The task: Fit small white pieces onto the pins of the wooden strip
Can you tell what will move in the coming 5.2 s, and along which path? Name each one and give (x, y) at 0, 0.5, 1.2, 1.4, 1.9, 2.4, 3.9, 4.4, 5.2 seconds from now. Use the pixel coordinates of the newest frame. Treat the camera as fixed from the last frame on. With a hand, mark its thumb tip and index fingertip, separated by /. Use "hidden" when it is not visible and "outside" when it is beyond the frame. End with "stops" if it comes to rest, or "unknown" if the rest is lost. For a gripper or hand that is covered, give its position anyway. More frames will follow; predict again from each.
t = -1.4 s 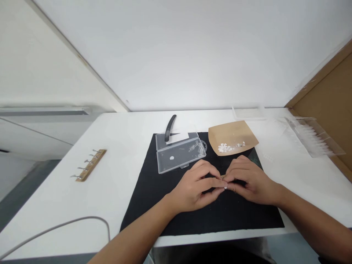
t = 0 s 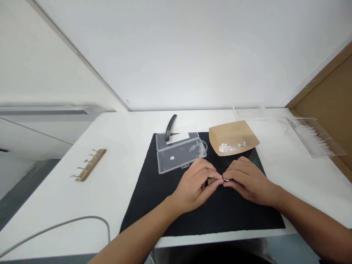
left hand: (220, 181)/(222, 178) (217, 179)/(223, 177) (218, 181)/(220, 182) (218, 182)/(217, 186) (217, 187)/(214, 191) (220, 186)/(214, 191) (222, 184)/(223, 181) stops
right hand: (224, 183)/(225, 182) (226, 179)/(226, 180) (225, 179)/(226, 181) (224, 181)/(227, 183) (223, 184)/(223, 185) (224, 188)/(222, 189) (226, 184)/(222, 186) (225, 181)/(227, 184) (228, 186)/(229, 195)

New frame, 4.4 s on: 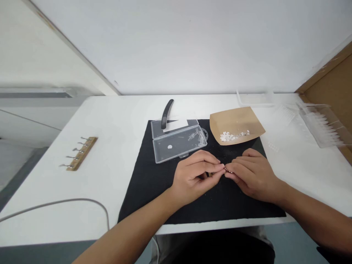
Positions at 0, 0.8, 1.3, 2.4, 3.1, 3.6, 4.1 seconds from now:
left hand: (223, 173)/(226, 171) (224, 175)/(225, 173) (223, 175)/(226, 174) (219, 168)/(221, 174) (216, 168)/(217, 174) (215, 169)/(217, 172) (216, 170)/(219, 171)
right hand: (226, 172)/(229, 174) (230, 177)/(230, 186) (230, 175)/(228, 185) (224, 175)/(227, 178) (222, 175)/(225, 179) stops

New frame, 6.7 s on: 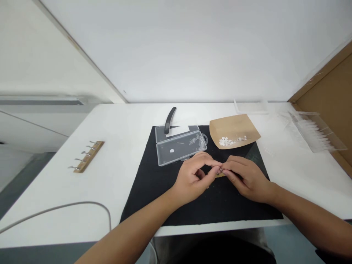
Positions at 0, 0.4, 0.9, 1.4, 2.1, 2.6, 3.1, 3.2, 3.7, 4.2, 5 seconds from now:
small metal pin stand: (221, 169) (222, 171) (235, 150) (245, 143) (237, 150) (226, 169) stops
left hand: (219, 169)/(223, 165) (218, 166)/(222, 164) (218, 164)/(221, 163) (219, 145)/(221, 146) (219, 157)/(217, 148) (220, 180)/(217, 168) stops
right hand: (225, 172)/(220, 174) (226, 172)/(221, 177) (237, 153)/(230, 149) (248, 142)/(241, 140) (237, 149)/(232, 146) (226, 171)/(222, 171) (228, 173)/(224, 174) (230, 173)/(224, 170) (229, 174)/(227, 173) (229, 173)/(227, 170) (232, 173)/(229, 169)

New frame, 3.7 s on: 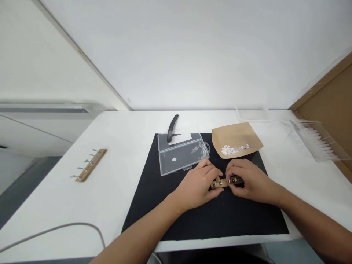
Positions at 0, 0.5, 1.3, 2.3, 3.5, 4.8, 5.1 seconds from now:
left hand: (220, 189)/(221, 179) (221, 189)/(221, 179) (221, 189)/(221, 180) (226, 194)/(222, 178) (225, 184)/(230, 182) (228, 188)/(228, 186) (225, 182)/(229, 181)
right hand: (233, 183)/(230, 183) (232, 183)/(230, 179) (236, 183)/(232, 179) (235, 174)/(233, 175) (229, 188)/(229, 187) (232, 183)/(229, 184) (233, 179)/(231, 182)

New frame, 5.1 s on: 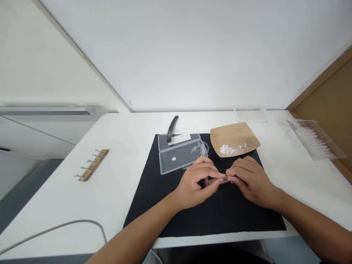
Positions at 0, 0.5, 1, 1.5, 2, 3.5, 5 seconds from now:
small metal pin stand: (228, 177) (225, 179) (226, 179) (227, 182) (227, 188) stops
left hand: (222, 180)/(226, 179) (220, 180)/(223, 182) (223, 180)/(226, 182) (225, 184)/(226, 185) (226, 192)/(224, 191) (225, 187)/(226, 186) (224, 183)/(223, 187)
right hand: (230, 176)/(228, 180) (227, 179)/(226, 181) (228, 179)/(226, 185) (230, 181)/(225, 182) (234, 180)/(227, 185) (230, 186)/(233, 199) (224, 191)/(233, 194)

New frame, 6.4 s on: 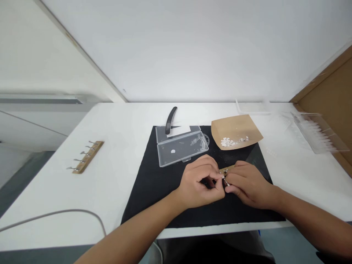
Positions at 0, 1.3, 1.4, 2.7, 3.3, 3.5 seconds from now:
right hand: (226, 192)/(230, 191) (223, 183)/(232, 187) (224, 183)/(232, 187) (228, 185)/(235, 193) (228, 187)/(236, 195) (228, 189)/(235, 193)

